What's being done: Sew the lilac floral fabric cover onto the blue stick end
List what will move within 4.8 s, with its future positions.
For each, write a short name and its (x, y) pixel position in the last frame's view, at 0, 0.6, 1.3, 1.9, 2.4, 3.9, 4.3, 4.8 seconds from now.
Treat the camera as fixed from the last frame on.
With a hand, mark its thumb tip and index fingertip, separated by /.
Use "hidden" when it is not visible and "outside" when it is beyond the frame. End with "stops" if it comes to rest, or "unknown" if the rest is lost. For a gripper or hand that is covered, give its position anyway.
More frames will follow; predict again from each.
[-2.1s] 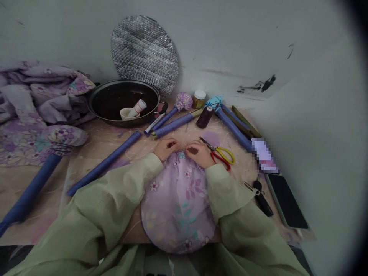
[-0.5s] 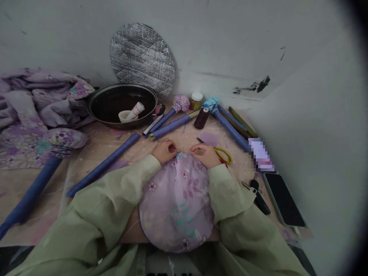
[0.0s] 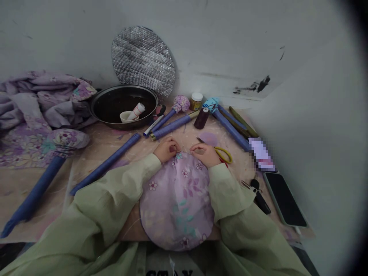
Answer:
sewing needle with dark thread: (186, 151) (186, 150) (186, 149) (186, 148) (187, 147) (187, 141) (187, 142) (184, 146)

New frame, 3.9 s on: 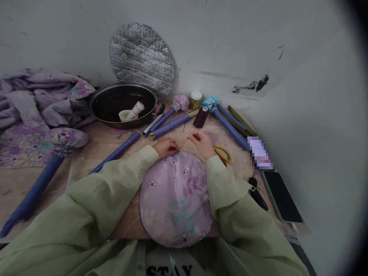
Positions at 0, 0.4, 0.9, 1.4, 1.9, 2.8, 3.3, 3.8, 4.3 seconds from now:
sewing needle with dark thread: (186, 140) (186, 141) (184, 145) (185, 145) (186, 145) (191, 139) (206, 130) (209, 131) (205, 130)
right hand: (187, 135)/(186, 132) (186, 136)/(186, 132) (183, 141)/(182, 138) (183, 142)/(182, 140) (186, 141)/(184, 139) (194, 132)/(192, 131) (211, 124)/(212, 128) (213, 124)/(214, 127) (211, 122)/(211, 127)

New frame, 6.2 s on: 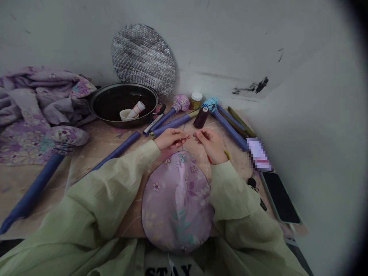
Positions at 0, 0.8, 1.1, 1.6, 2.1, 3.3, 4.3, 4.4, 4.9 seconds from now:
red and yellow handled scissors: (225, 155) (214, 151) (223, 158) (210, 178) (200, 176) (197, 173) (199, 174) (198, 173) (196, 170)
sewing needle with dark thread: (190, 136) (181, 132) stops
left hand: (188, 134)/(190, 137) (179, 128)/(181, 129) (179, 129)/(182, 131) (180, 130)/(182, 133) stops
right hand: (195, 131)/(194, 134) (213, 155)/(214, 152) (222, 149)/(211, 161) (226, 161)/(200, 188) (205, 161)/(194, 184) (201, 160)/(194, 179) (208, 156)/(194, 182) (208, 155)/(194, 181) (207, 153)/(195, 179)

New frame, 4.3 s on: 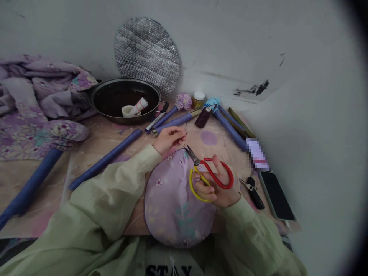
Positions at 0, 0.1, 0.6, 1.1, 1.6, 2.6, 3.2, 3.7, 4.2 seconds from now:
red and yellow handled scissors: (206, 172) (205, 171) (203, 168) (203, 167) (201, 166) (201, 166) stops
right hand: (213, 155)/(199, 180) (212, 154)/(200, 179) (212, 152)/(200, 177) (211, 151)/(198, 175) (209, 151)/(198, 174) (211, 151)/(199, 174) (210, 149)/(198, 173) (209, 148)/(198, 173) (207, 148)/(198, 172)

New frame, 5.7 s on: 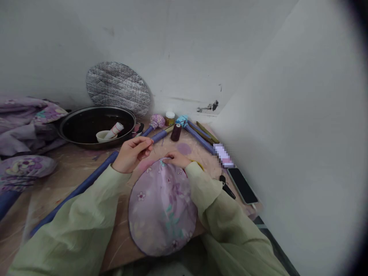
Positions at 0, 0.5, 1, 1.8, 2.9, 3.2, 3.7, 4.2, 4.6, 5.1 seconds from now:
round lilac floral fabric piece: (163, 207) (159, 192) stops
sewing needle with dark thread: (153, 141) (152, 142) (163, 149) (175, 172) (176, 148) (168, 138) (175, 143) (178, 146) stops
left hand: (155, 144)/(152, 144) (154, 144)/(152, 146) (165, 148)/(162, 153) (167, 170)/(168, 167) (177, 147)/(173, 153) (165, 140)/(165, 146) (173, 145)/(176, 148) (176, 149)/(177, 153) (177, 151)/(179, 155) (179, 152)/(179, 157)
right hand: (161, 152)/(160, 151) (160, 147)/(159, 144) (166, 167)/(168, 170) (189, 178)/(187, 183) (183, 141)/(187, 150) (191, 130)/(194, 143) (179, 138)/(177, 142) (180, 140)/(178, 143) stops

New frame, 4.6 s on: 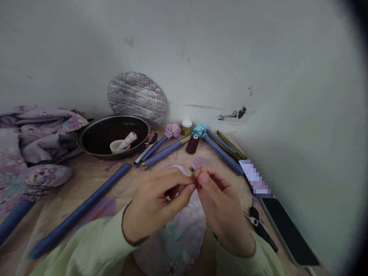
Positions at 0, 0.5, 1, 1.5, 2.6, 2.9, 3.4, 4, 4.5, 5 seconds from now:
sewing needle with dark thread: (196, 180) (195, 182) (194, 180) (189, 179) (176, 165) (175, 163) (172, 164) (176, 176) (173, 177) (175, 181)
left hand: (193, 186)/(195, 193) (195, 188)/(195, 197) (190, 183)/(193, 191) (185, 175)/(185, 184) (171, 168)/(170, 174) (165, 161)/(166, 163) (166, 162)/(166, 166) (172, 171)/(174, 176) (170, 170)/(169, 174) (175, 172)/(176, 174)
right hand: (201, 174)/(197, 175) (200, 176)/(197, 178) (207, 175)/(204, 181) (198, 174)/(195, 177) (212, 161)/(210, 168) (206, 165)/(204, 174) (211, 164)/(209, 175) (175, 180)/(178, 193) (172, 186)/(175, 200) (172, 189)/(176, 201)

